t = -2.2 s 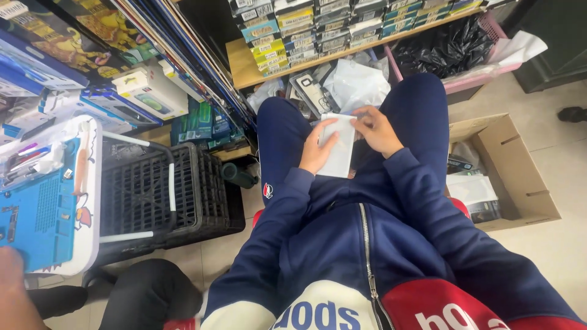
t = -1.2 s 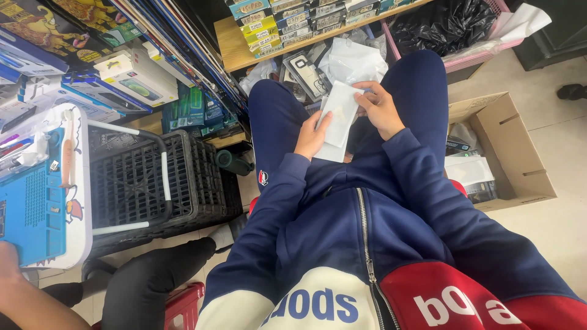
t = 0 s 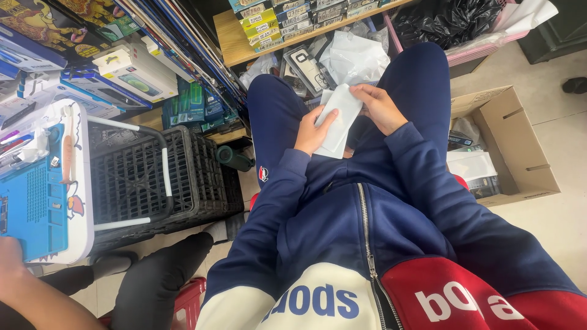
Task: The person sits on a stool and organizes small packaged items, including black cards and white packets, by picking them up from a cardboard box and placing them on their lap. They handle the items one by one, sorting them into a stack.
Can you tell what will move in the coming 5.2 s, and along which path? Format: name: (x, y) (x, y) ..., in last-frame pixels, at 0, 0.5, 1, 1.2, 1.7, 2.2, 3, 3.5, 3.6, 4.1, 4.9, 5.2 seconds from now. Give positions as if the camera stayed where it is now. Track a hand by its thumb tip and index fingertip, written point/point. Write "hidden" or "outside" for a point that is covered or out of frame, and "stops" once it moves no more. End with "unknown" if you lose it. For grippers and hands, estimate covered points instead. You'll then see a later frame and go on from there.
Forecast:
white paper sleeve: (338, 118) (342, 118) (339, 117) (337, 116) (334, 122) (334, 123) (333, 124) (331, 123) (329, 124) (327, 121) (332, 124) (331, 121)
black card with gold print: hidden (364, 85) (363, 75) (375, 70) (351, 89) (351, 88) (350, 90) (346, 89) (343, 85) (336, 84) (349, 89) (346, 89)
left hand: (341, 109)/(335, 110) (344, 111)/(339, 114) (338, 108)/(334, 110) (335, 108)/(333, 110) (333, 107)/(334, 108) (336, 106)/(337, 109) (332, 104)/(336, 111) (327, 106)/(329, 109) (325, 104)/(329, 106) (321, 103)/(325, 107) (331, 105)/(333, 107) (329, 105)/(333, 107)
right hand: (353, 88)/(346, 94) (368, 75)/(362, 80) (360, 76)/(358, 91) (379, 69)/(373, 80) (352, 81)/(352, 88) (352, 86)/(365, 71) (349, 90)/(347, 73) (344, 93)/(342, 78) (335, 107)/(328, 92) (339, 106)/(328, 98) (342, 97)/(336, 84) (340, 101)/(333, 88)

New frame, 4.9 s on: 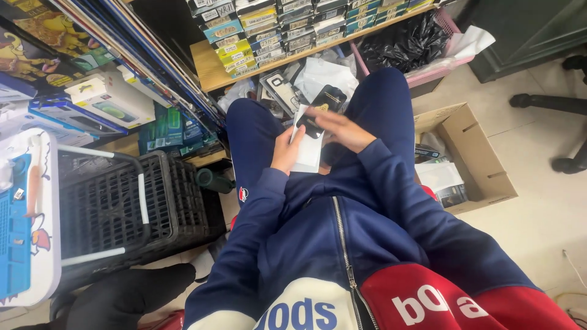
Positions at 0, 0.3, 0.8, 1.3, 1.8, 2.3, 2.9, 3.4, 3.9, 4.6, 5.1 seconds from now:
black card with gold print: (322, 110) (319, 109) (318, 110) (311, 106) (310, 106) (319, 109) (321, 112) (321, 110) (333, 106) (326, 111) (321, 114)
left hand: (306, 125)/(309, 127) (305, 125)/(308, 126) (304, 124)/(307, 126) (297, 123)/(301, 124) (296, 122)/(298, 122) (303, 122)/(305, 122) (306, 123)/(310, 126) (305, 123)/(309, 125) (312, 126)/(316, 128) (310, 127)/(314, 130) (318, 131)/(317, 145)
right hand: (316, 117)/(310, 106) (314, 121)/(307, 109) (313, 122)/(305, 110) (308, 130)/(299, 118) (320, 112)/(314, 101) (331, 101)/(332, 84) (332, 102)/(335, 84) (337, 98)/(340, 84) (332, 104)/(334, 104) (320, 107)/(321, 107) (315, 110)/(318, 114)

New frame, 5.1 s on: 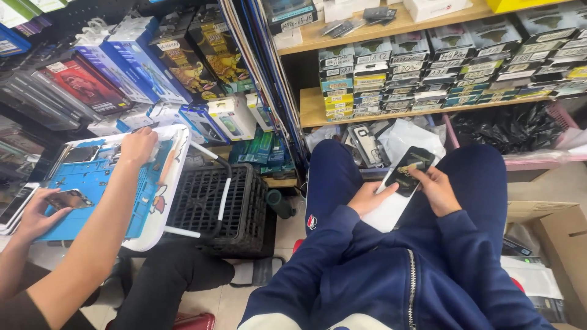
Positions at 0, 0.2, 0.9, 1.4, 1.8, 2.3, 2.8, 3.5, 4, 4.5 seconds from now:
white paper sleeve: (388, 204) (388, 203) (390, 202) (390, 199) (389, 198) (389, 200) (388, 197) (486, 159) (559, 273) (530, 278)
black card with gold print: (409, 171) (412, 170) (416, 166) (427, 157) (420, 159) (416, 165) (397, 170) hidden hidden hidden
left hand: (403, 185)/(396, 198) (400, 187)/(392, 199) (395, 180)/(394, 187) (395, 180)/(393, 183) (393, 178)/(392, 182) (395, 181)/(394, 184) (391, 177)/(390, 181) (389, 183)/(396, 188) (391, 188)/(396, 194) (392, 188)/(396, 192)
right hand: (405, 166)/(405, 170) (407, 164)/(407, 167) (416, 161)/(414, 164) (432, 158)/(427, 160) (421, 161)/(418, 160) (417, 169)/(430, 151) (401, 179)/(402, 167) (512, 154)/(518, 145) outside (558, 302)/(567, 298)

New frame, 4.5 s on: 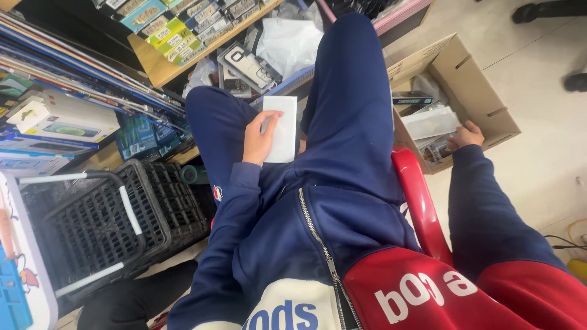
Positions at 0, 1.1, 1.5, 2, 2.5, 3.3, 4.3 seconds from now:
stack of white paper sleeves: (279, 129) (282, 126) (284, 126) (288, 124) (289, 119) (278, 112) (276, 118)
black card with gold print: hidden hidden hidden (303, 76) (297, 68) (322, 44) (285, 81)
left hand: (275, 115)/(284, 116) (284, 114)/(273, 103) (288, 114)/(290, 118) (289, 118)/(291, 116) (286, 114)/(287, 114) (270, 108)/(277, 109) (271, 105)/(277, 106)
right hand: (461, 129)/(467, 121) (294, 83)/(289, 89) (288, 86)/(287, 98) (304, 67)/(301, 71) (297, 74)/(308, 83) (333, 45)/(326, 45) (284, 95)/(276, 75)

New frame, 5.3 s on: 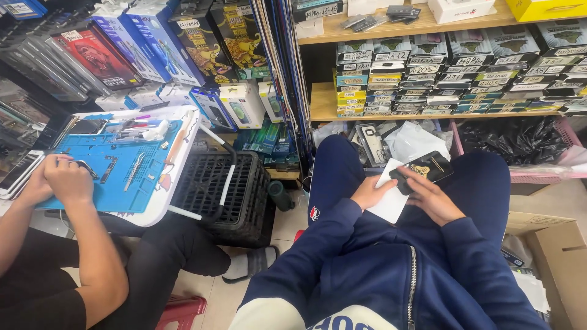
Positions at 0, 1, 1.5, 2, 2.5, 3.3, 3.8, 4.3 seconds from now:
black card with gold print: (421, 172) (420, 171) (415, 167) (414, 165) (407, 158) (418, 170) (418, 169) (423, 170)
left hand: (400, 182)/(397, 191) (400, 178)/(396, 186) (396, 177)/(392, 184) (392, 173)/(392, 183) (386, 171)/(387, 178) (396, 177)/(393, 186) stops
right hand: (406, 178)/(401, 165) (405, 185)/(400, 167) (409, 181)/(404, 165) (422, 173)/(421, 158) (410, 177)/(402, 167) (433, 169)/(444, 154) (421, 171)/(417, 158) (406, 178)/(400, 163)

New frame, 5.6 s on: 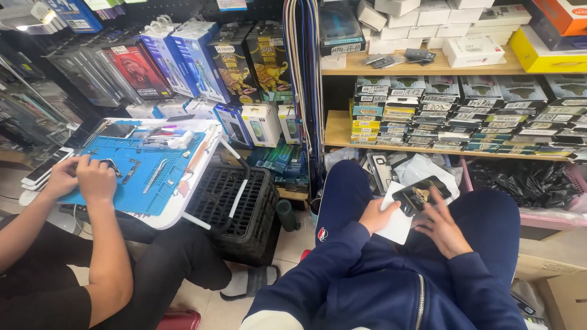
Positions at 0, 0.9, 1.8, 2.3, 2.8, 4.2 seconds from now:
stack of white paper sleeves: (396, 215) (398, 218) (397, 218) (398, 216) (397, 225) (404, 226)
black card with gold print: (421, 195) (426, 200) (427, 199) (430, 197) (429, 201) (454, 193)
left hand: (401, 203)/(399, 209) (402, 206)/(403, 212) (405, 208)/(402, 217) (404, 205)/(405, 209) (402, 203)/(405, 210) (415, 216)/(411, 215)
right hand: (424, 206)/(428, 188) (440, 201)/(453, 186) (407, 217)/(402, 195) (442, 201)/(447, 200) (428, 207)/(424, 208) (449, 201)/(446, 200)

